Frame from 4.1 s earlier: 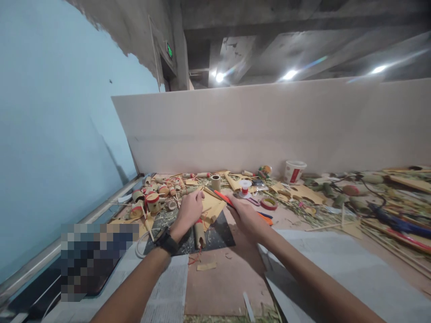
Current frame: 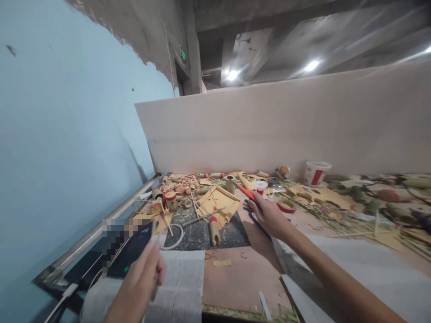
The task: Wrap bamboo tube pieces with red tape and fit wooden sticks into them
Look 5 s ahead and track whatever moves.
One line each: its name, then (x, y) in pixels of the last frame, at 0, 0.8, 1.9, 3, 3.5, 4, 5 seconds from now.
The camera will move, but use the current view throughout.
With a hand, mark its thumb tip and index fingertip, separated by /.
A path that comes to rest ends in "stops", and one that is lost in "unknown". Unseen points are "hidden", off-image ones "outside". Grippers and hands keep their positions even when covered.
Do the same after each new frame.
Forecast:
red utility knife: (248, 194) (258, 196) (259, 196) (210, 231) (254, 199) (258, 202) (265, 202)
thin wooden stick: hidden (224, 208) (223, 207) (229, 199) (231, 196) (224, 203) (224, 204)
right hand: (250, 202)/(245, 194) (259, 201)/(258, 203) (260, 201)/(259, 204) (196, 258)/(200, 248) (242, 206)/(240, 195) (255, 202)/(250, 201) (260, 202)/(258, 206)

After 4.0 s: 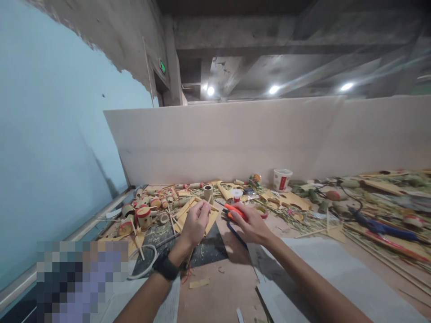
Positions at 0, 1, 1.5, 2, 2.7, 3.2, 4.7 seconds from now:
thin wooden stick: (201, 215) (201, 217) (201, 215) (202, 215) (202, 216) (204, 215) (201, 238)
left hand: (211, 203)/(210, 215) (210, 202)/(214, 206) (211, 203)/(215, 205) unknown
right hand: (231, 212)/(227, 211) (235, 212)/(234, 216) stops

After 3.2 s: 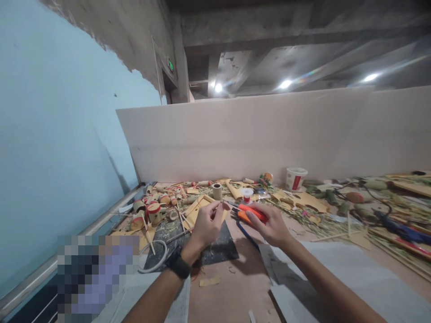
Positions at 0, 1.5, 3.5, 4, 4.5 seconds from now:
thin wooden stick: (214, 214) (211, 236) (194, 268) stops

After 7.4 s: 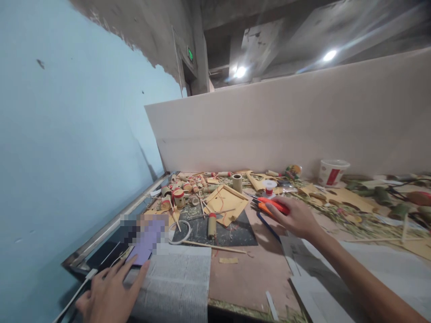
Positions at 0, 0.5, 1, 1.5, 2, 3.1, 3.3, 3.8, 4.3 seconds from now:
thin wooden stick: (215, 247) (215, 247) (215, 247) (225, 250) (232, 241) (232, 220) (231, 220) (230, 220) (228, 217)

